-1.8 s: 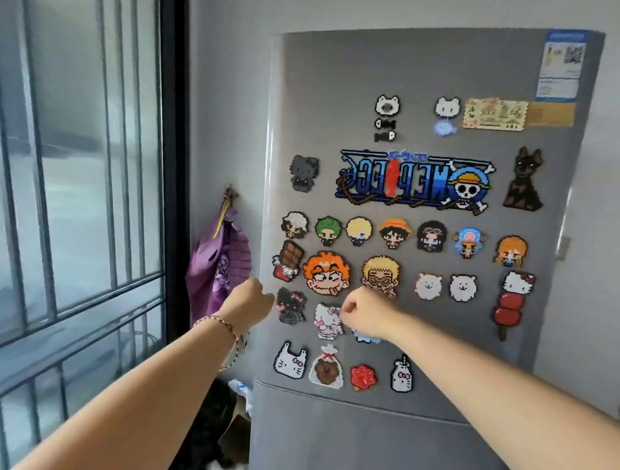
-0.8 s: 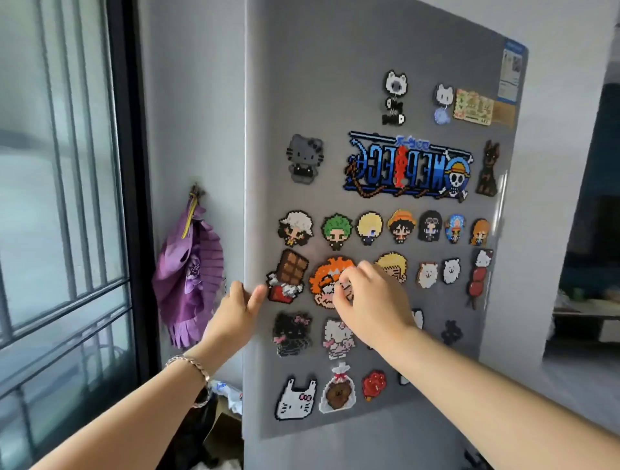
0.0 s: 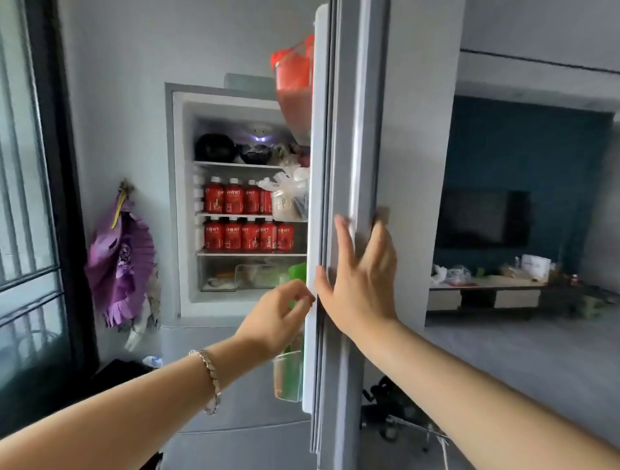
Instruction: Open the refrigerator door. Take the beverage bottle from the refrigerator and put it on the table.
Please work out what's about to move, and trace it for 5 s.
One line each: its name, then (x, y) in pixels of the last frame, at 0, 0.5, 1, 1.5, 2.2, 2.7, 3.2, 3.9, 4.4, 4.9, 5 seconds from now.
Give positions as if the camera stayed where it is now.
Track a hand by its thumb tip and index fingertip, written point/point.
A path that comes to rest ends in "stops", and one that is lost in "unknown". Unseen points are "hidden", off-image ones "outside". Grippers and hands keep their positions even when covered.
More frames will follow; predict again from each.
grey refrigerator door with magnets: (344, 223) (411, 218) (420, 217) (420, 217) hidden hidden hidden hidden hidden hidden hidden
red beverage bottle with white cap: (214, 197) (214, 197) (214, 197) (214, 197) (218, 195) (219, 200) (229, 201) (228, 200) (220, 197) (177, 253) (159, 277)
red beverage bottle with white cap: (233, 197) (233, 197) (233, 197) (233, 197) (233, 197) (240, 191) (250, 192) (247, 190) (238, 188) (208, 231) (192, 251)
red beverage bottle with white cap: hidden (287, 198) (287, 198) (287, 198) (287, 198) (287, 198) (287, 198) (290, 199) (267, 189) (224, 217) (207, 234)
left hand: (310, 297)/(312, 303) (392, 282)/(391, 291) (349, 269)/(345, 277) (244, 232)/(240, 240) (235, 185)/(230, 185) (243, 174)/(230, 175) (260, 182)/(253, 179) (259, 181)/(249, 179) (248, 182)/(238, 181) (210, 213)/(197, 216) (191, 230)/(177, 233)
right hand: (322, 272)/(347, 221) (473, 263)/(517, 219) (412, 252)/(403, 237) (277, 241)/(276, 244) (248, 206)/(255, 196) (233, 202)/(241, 184) (245, 205)/(251, 184) (278, 198)/(291, 189) (258, 195)/(265, 176) (208, 222)/(214, 204) (193, 240)/(195, 220)

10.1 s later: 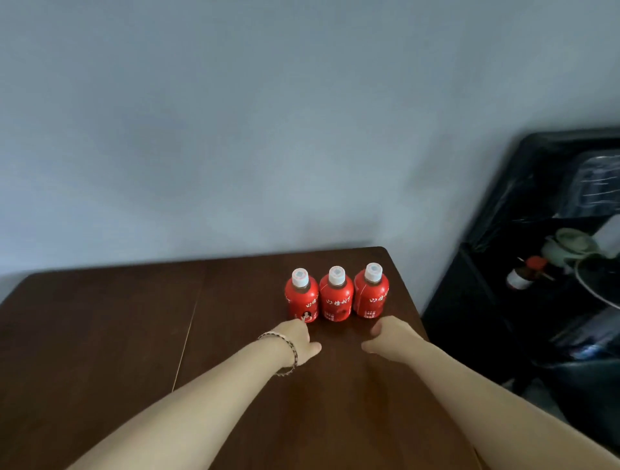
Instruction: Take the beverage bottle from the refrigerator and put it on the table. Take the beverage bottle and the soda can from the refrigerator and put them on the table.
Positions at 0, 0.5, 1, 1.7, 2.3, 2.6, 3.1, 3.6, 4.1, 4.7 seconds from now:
left hand: (317, 341)/(302, 358) outside unknown
right hand: (362, 343)/(371, 342) outside unknown

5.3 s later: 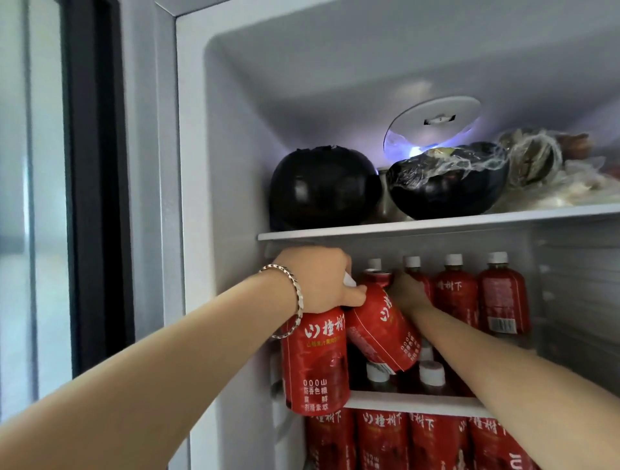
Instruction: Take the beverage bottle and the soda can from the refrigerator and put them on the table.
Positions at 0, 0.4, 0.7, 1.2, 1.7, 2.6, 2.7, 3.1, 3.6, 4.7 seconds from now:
red beverage bottle with white cap: (315, 357) (321, 366) (316, 392) hidden hidden hidden hidden hidden hidden hidden
red beverage bottle with white cap: (381, 328) (409, 342) (415, 354) hidden hidden hidden hidden hidden hidden hidden
red and blue soda can: hidden (453, 294) (484, 318) outside hidden hidden hidden hidden hidden hidden
left hand: (369, 286)/(345, 279) (402, 297)/(377, 273) (406, 307)/(376, 281) outside unknown
right hand: (368, 292)/(384, 280) (413, 302)/(446, 261) (446, 337)/(473, 272) outside unknown

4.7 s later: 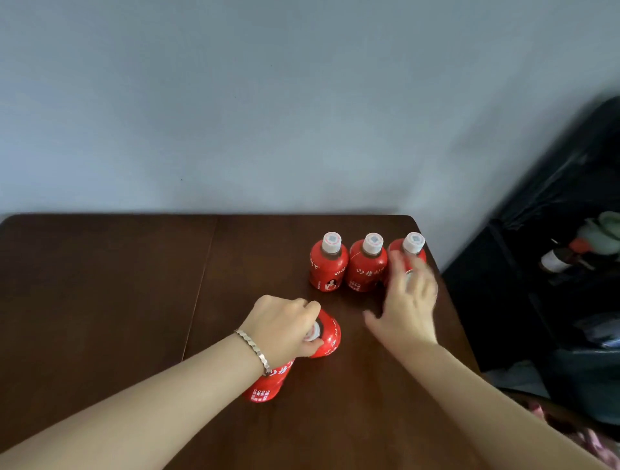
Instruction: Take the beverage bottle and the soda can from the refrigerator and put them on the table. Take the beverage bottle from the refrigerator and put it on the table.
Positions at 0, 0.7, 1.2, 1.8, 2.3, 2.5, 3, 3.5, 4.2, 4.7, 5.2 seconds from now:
red beverage bottle with white cap: (270, 379) (239, 289) (239, 268) (253, 260) (254, 260) (246, 263) (246, 263) hidden hidden hidden hidden
red beverage bottle with white cap: (323, 333) (280, 271) (278, 271) (286, 262) (286, 263) (281, 261) (281, 261) hidden hidden hidden hidden
left hand: (328, 327)/(314, 303) (267, 282)/(257, 242) (258, 280)/(237, 242) (270, 275)/(250, 236) (266, 284)/(229, 240) (253, 307)/(245, 302) (327, 401)/(305, 415) unknown
right hand: (364, 314)/(392, 251) (258, 285)/(295, 251) (278, 278)/(267, 239) (282, 267)/(285, 231) (283, 275)/(286, 219) (284, 285)/(284, 265) (395, 460)/(411, 425) unknown

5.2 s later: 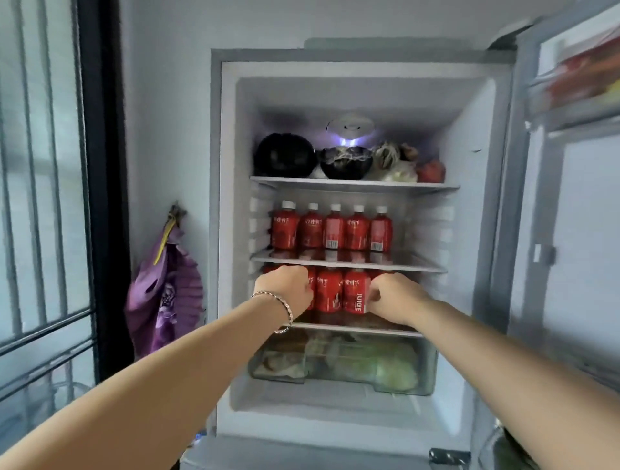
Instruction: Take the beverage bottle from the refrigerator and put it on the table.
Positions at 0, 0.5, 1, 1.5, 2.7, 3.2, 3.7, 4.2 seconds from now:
red beverage bottle with white cap: (285, 228) (286, 218) (298, 236) (309, 237) (296, 236) (292, 237) (287, 239) (152, 411)
red beverage bottle with white cap: (381, 231) (381, 231) (375, 227) (378, 229) (324, 227) (325, 228) (325, 219) (226, 346)
red beverage bottle with white cap: (357, 230) (357, 230) (357, 230) (357, 230) (357, 228) (355, 231) (358, 236) (269, 329)
left hand: (303, 280)/(303, 285) (304, 213)/(295, 192) (320, 205)/(313, 201) (328, 221)/(321, 223) (337, 218)/(324, 205) (335, 224)/(327, 209) (339, 207)/(319, 196) (237, 302)/(197, 308)
right hand: (366, 302)/(366, 310) (348, 242)/(348, 232) (367, 223)/(392, 209) (365, 230)/(382, 225) (343, 209)/(370, 201) (345, 211)/(352, 204) (350, 230)/(353, 220) (234, 280)/(238, 275)

